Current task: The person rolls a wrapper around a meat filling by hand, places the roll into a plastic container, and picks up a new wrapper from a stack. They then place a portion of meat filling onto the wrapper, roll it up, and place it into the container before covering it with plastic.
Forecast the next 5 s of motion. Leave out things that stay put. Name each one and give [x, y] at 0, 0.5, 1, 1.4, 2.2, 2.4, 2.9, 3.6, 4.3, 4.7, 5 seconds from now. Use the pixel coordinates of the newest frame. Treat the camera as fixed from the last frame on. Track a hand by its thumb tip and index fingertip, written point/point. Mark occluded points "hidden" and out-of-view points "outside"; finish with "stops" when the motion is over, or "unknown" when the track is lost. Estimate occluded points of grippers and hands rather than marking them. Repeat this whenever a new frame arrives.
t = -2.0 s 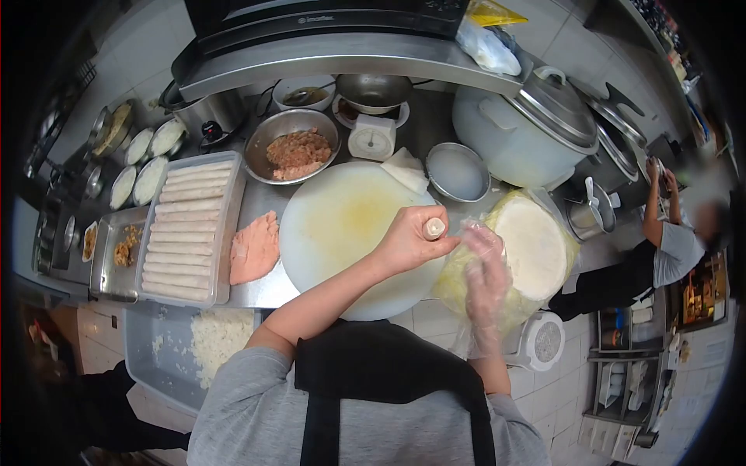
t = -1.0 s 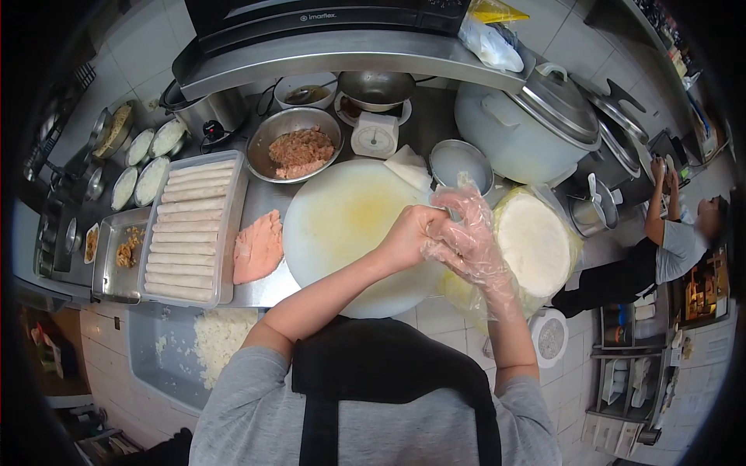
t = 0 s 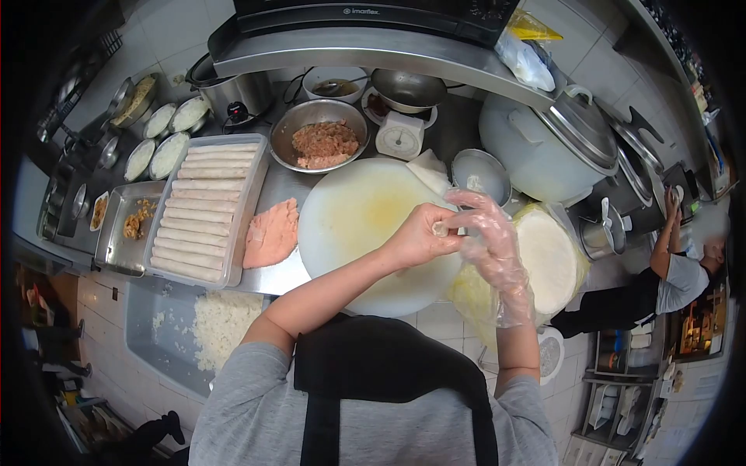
wrapped spring roll: [441, 230] [407, 224] [310, 233] [379, 231] [348, 224] stops
left hand: [462, 247]/[462, 241] [436, 240]/[437, 226] [232, 206]/[258, 170] [187, 272]/[188, 254] [150, 266]/[148, 251] [140, 242]/[137, 230] [189, 187]/[193, 182] [188, 183]/[189, 181] [189, 188]/[191, 185] [186, 191]/[189, 187] [169, 251]/[171, 246]
right hand: [455, 252]/[451, 227] [405, 255]/[414, 224] [328, 259]/[316, 240] [398, 241]/[394, 226] [247, 209]/[255, 185] [248, 175]/[247, 160] [215, 185]/[215, 178] [213, 183]/[213, 176] [210, 192]/[209, 181] [210, 194]/[208, 182] [208, 240]/[208, 233]

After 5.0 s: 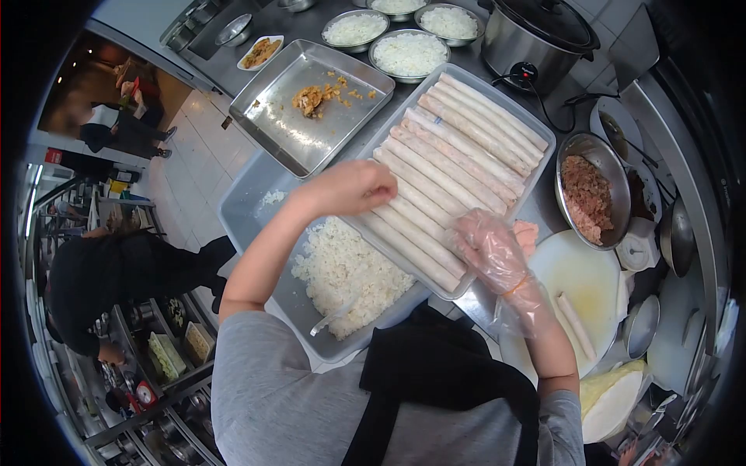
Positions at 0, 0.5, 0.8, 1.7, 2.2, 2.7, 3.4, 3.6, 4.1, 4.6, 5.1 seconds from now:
left hand: [384, 202]/[389, 194] [423, 170]/[429, 137] [440, 154]/[443, 121] [438, 161]/[449, 123] [440, 161]/[441, 149] [428, 170]/[425, 153] [417, 179]/[416, 165] [415, 173]/[415, 160] [410, 185]/[405, 169] [401, 202]/[395, 182] [399, 199]/[411, 161]
right hand: [458, 240]/[459, 227] [479, 203]/[487, 177] [489, 187]/[492, 162] [489, 181]/[498, 156] [487, 185]/[492, 158] [481, 192]/[487, 161] [467, 203]/[472, 168] [463, 205]/[469, 170] [461, 222]/[468, 176] [456, 241]/[465, 181] [459, 234]/[470, 181]

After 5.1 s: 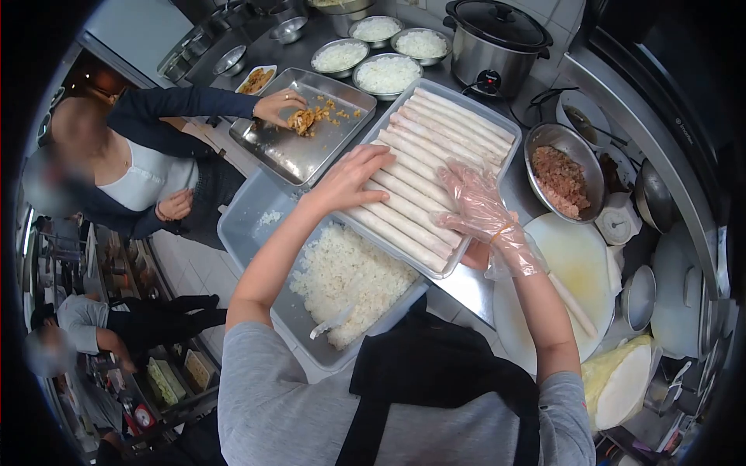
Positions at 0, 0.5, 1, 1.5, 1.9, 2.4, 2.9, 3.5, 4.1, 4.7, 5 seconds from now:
left hand: [385, 192]/[392, 158] [424, 149]/[418, 122] [411, 134]/[415, 116] [389, 165]/[391, 155] [415, 163]/[410, 129] [431, 145]/[421, 111] [444, 122]/[435, 96] [433, 117]/[426, 93] [610, 310]/[623, 290] unknown
right hand: [441, 218]/[446, 171] [458, 174]/[469, 147] [456, 185]/[457, 165] [451, 192]/[447, 178] [452, 183]/[460, 154] [456, 164]/[471, 136] [488, 141]/[491, 138] [519, 140]/[517, 131] [618, 342]/[620, 333] [657, 386]/[660, 377] unknown

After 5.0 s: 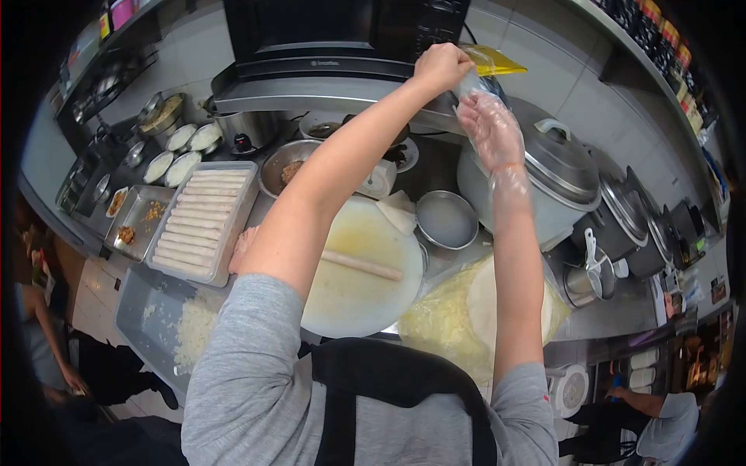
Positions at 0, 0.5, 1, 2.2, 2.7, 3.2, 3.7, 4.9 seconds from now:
clear plastic sheet: [472, 89] [302, 64] [195, 248] [168, 260] [205, 198] [170, 193] [187, 220] [178, 224]
left hand: [473, 65]/[467, 62] [215, 81]/[230, 79] [162, 214]/[172, 220] [166, 189]/[164, 184] [179, 264]/[178, 241] [159, 228]/[153, 219] [150, 249]/[143, 241] [174, 268]/[170, 259]
right hand: [479, 101]/[469, 95] [470, 87]/[465, 76] [193, 217]/[181, 203] [167, 191]/[158, 169] [194, 141]/[202, 142] [177, 118]/[188, 120] [229, 160]/[236, 162] [180, 216]/[178, 204]

